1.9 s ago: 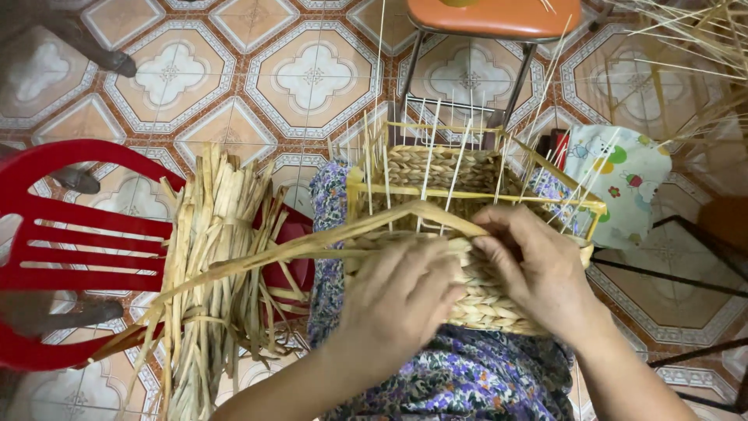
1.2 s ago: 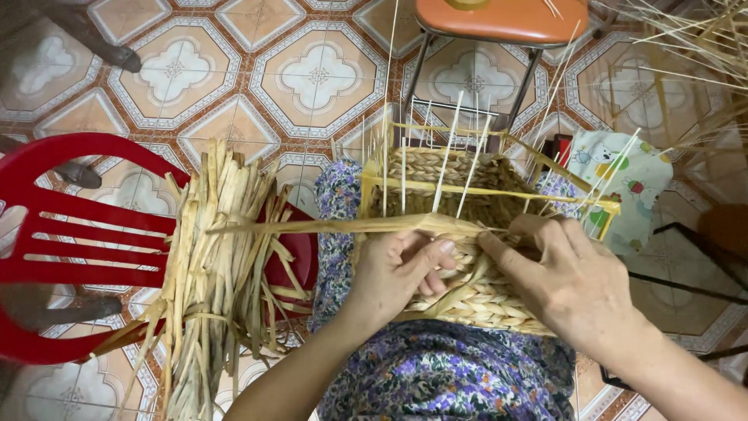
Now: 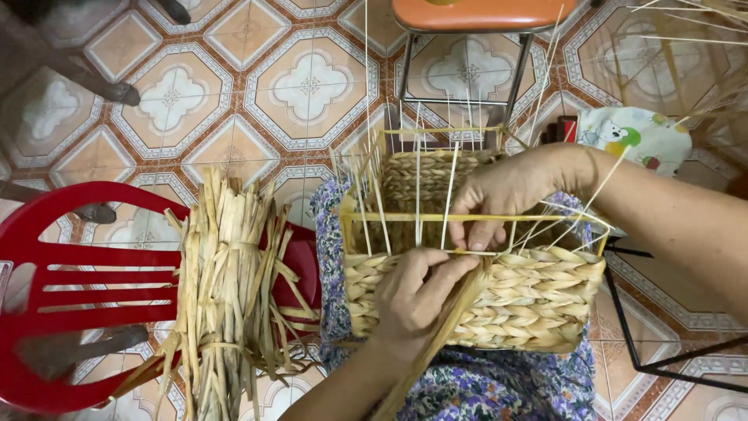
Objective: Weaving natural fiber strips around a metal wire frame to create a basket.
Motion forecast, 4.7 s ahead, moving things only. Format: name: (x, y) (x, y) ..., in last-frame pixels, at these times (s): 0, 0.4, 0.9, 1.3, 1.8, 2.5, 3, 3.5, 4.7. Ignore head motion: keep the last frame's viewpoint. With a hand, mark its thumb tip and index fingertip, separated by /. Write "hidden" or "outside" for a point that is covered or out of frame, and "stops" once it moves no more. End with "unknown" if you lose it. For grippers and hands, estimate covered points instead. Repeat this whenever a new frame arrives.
tan fiber strip: (432, 345) (448, 344) (453, 331) (455, 331) (464, 312) (493, 223) (470, 249) (355, 344) (260, 272)
left hand: (483, 279)/(469, 259) (490, 291)/(479, 268) (485, 293)/(477, 271) (483, 288)/(476, 267) (478, 296)/(468, 269) (436, 288)/(446, 270) (436, 289)/(432, 287) outside/(284, 355) (326, 260)/(343, 255)
right hand: (475, 254)/(467, 254) (474, 253)/(457, 255) (481, 228)/(476, 235) (480, 240)/(447, 240) (466, 219)/(464, 230) (464, 204)/(453, 208) (467, 243)/(463, 248) (461, 204)/(441, 199) (502, 257)/(525, 241)

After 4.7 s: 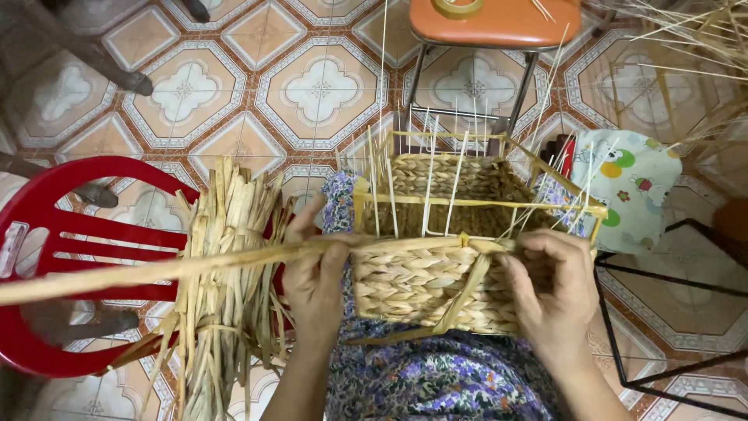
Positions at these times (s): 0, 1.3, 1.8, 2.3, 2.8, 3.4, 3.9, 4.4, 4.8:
tan fiber strip: (275, 254) (367, 236) (367, 236) (370, 230) stops
tan fiber strip: (453, 310) (465, 272) (432, 267) (418, 263) (414, 263) (417, 260) (421, 259) (415, 260) (414, 263)
left hand: (342, 245)/(357, 242) (467, 291)/(449, 293) (428, 271)/(421, 266) (410, 272)/(406, 259) (409, 270)/(404, 259) (407, 265)/(404, 261) (409, 265)/(404, 255) (405, 266)/(400, 258) (404, 268)/(397, 262)
right hand: (510, 255)/(533, 240) (516, 253)/(530, 225) (518, 239)/(524, 224) (521, 229)/(528, 205) (516, 216)/(532, 218) (519, 208)/(537, 214) (519, 202)/(538, 212) (612, 192)/(619, 179) (489, 231)/(505, 205)

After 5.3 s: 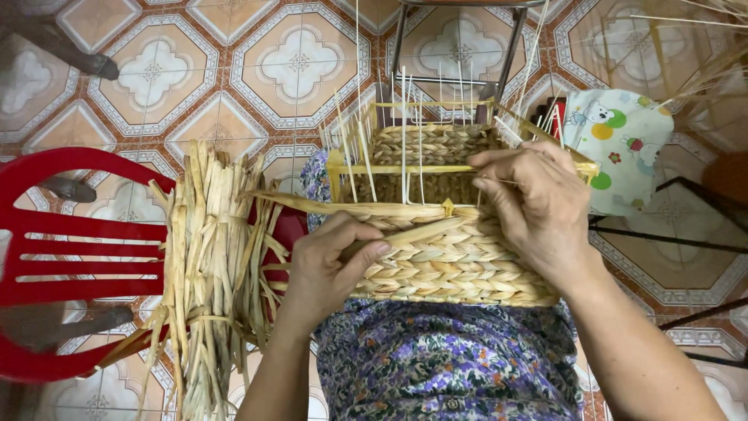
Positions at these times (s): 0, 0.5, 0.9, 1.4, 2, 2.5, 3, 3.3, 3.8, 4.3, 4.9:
woven basket with wire frame: (446, 202) (448, 202) (446, 198) (446, 202) (445, 202) (445, 211) (439, 217) stops
tan fiber strip: (348, 208) (348, 208) (348, 208) (348, 208) (348, 208) (348, 208) (302, 220) (310, 223) (307, 267) (382, 245) (280, 272)
tan fiber strip: (395, 239) (394, 237) (392, 234) (393, 238) (392, 238) (386, 253) (397, 194) (364, 144) (350, 263) (385, 225) (303, 227)
left hand: (385, 246)/(380, 238) (384, 244)/(377, 234) (383, 241)/(378, 233) (382, 244)/(377, 237) (381, 244)/(377, 237) (392, 272)/(389, 236) (405, 241)/(395, 223) (429, 204)/(412, 193) (409, 221)/(415, 217) (386, 236)/(373, 205) (375, 254)/(379, 231)
right hand: (475, 178)/(497, 183) (538, 203)/(552, 177) (530, 180)/(541, 177) (608, 151)/(620, 135) (568, 161)/(579, 169) (547, 217)/(542, 202) (447, 220)/(453, 210) (456, 212)/(460, 205) (434, 207)/(438, 200) (426, 221)/(434, 215) (473, 206)/(467, 201)

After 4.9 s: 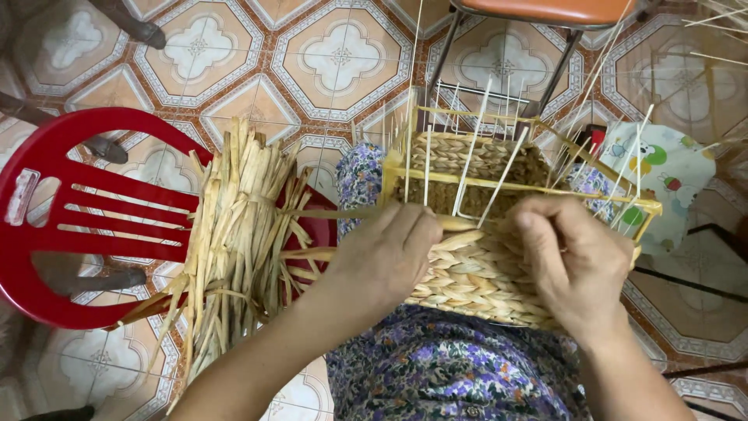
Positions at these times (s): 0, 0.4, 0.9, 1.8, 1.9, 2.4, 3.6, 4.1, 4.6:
tan fiber strip: (327, 254) (308, 149) (417, 107) (320, 211) (312, 218) (309, 225) (399, 210) (409, 214) (410, 213)
tan fiber strip: (356, 213) (444, 230) (419, 214) (411, 231) (409, 234) (406, 233) (402, 233) (402, 237) (418, 233)
left hand: (423, 249)/(432, 228) (447, 243)/(432, 215) (426, 215)/(434, 219) (413, 214)/(407, 200) (412, 223)/(403, 201) (408, 218)/(395, 208) (403, 215)/(395, 205) (396, 218)/(396, 205) (407, 236)/(394, 221)
right hand: (530, 216)/(523, 210) (466, 223)/(475, 212) (481, 211)/(483, 204) (458, 187)/(472, 183) (449, 200)/(457, 181) (437, 177)/(443, 174) (417, 163)/(433, 167) (485, 195)/(503, 160) (503, 179)/(518, 161)

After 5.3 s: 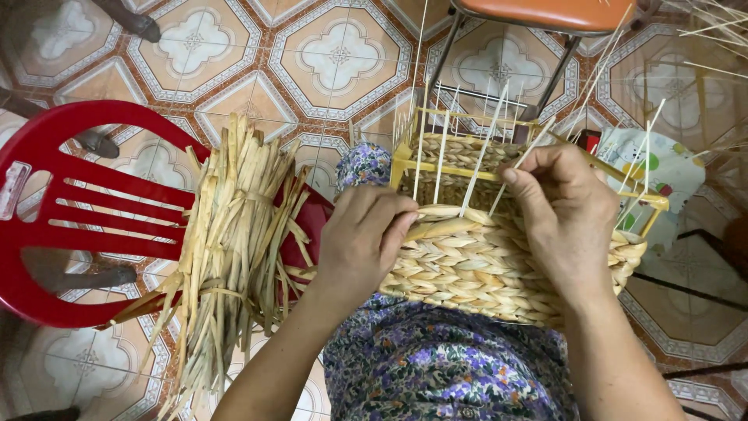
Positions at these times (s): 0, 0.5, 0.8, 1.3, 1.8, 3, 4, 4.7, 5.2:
woven basket with wire frame: (505, 222) (501, 227) (497, 229) (498, 234) (499, 234) (501, 231) (495, 234) (497, 228) (510, 219)
tan fiber strip: (427, 210) (371, 214) (338, 197) (325, 214) (414, 239) (250, 150) (351, 123) (386, 157) (384, 167)
tan fiber strip: (427, 230) (321, 268) (275, 233) (464, 97) (330, 174) (417, 246) (373, 222) (354, 273) (350, 254)
left hand: (415, 217)/(409, 205) (435, 253)/(426, 248) (404, 244)/(410, 223) (441, 218)/(435, 207) (404, 252)/(409, 206) (423, 241)/(414, 212) (362, 211)/(372, 206) (387, 196)/(400, 191) (360, 193)/(362, 182)
right hand: (511, 170)/(523, 173) (464, 215)/(471, 208) (459, 234)/(462, 213) (466, 217)/(466, 205) (436, 221)/(431, 213) (413, 214)/(407, 203) (397, 213)/(407, 194) (405, 241)/(397, 205) (597, 280)/(578, 267)

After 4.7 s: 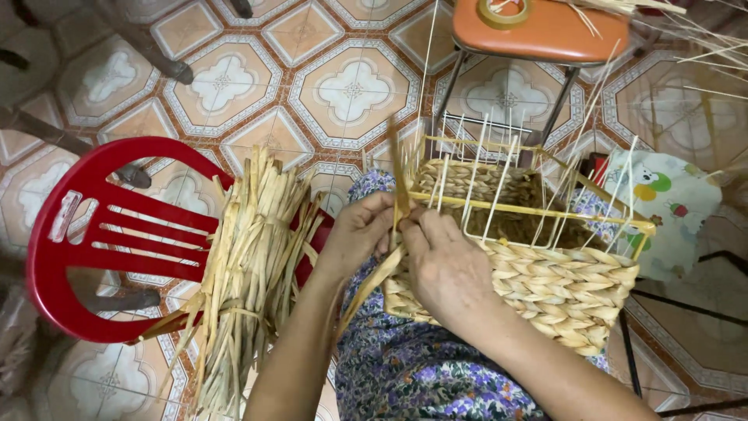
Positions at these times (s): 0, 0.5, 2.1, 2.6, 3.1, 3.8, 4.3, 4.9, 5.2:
woven basket with wire frame: (505, 243) (518, 235) (521, 231) (521, 231) (521, 231) (517, 244) stops
tan fiber strip: (399, 175) (396, 185) (363, 201) stops
tan fiber strip: (368, 287) (364, 268) (400, 260) (400, 260) (400, 260) hidden hidden hidden hidden
metal scissors: hidden hidden hidden (610, 303) (576, 273) (570, 277) (573, 287) (568, 285) (555, 276)
left hand: (400, 212)/(413, 207) (374, 210)/(376, 198) (267, 352)/(259, 306) (312, 317)/(305, 289) (370, 371)/(359, 323) (517, 210)/(503, 202) (517, 215)/(504, 209) (513, 212)/(501, 206) (525, 232)/(516, 222)
right hand: (416, 255)/(409, 221) (607, 296)/(587, 283) unknown

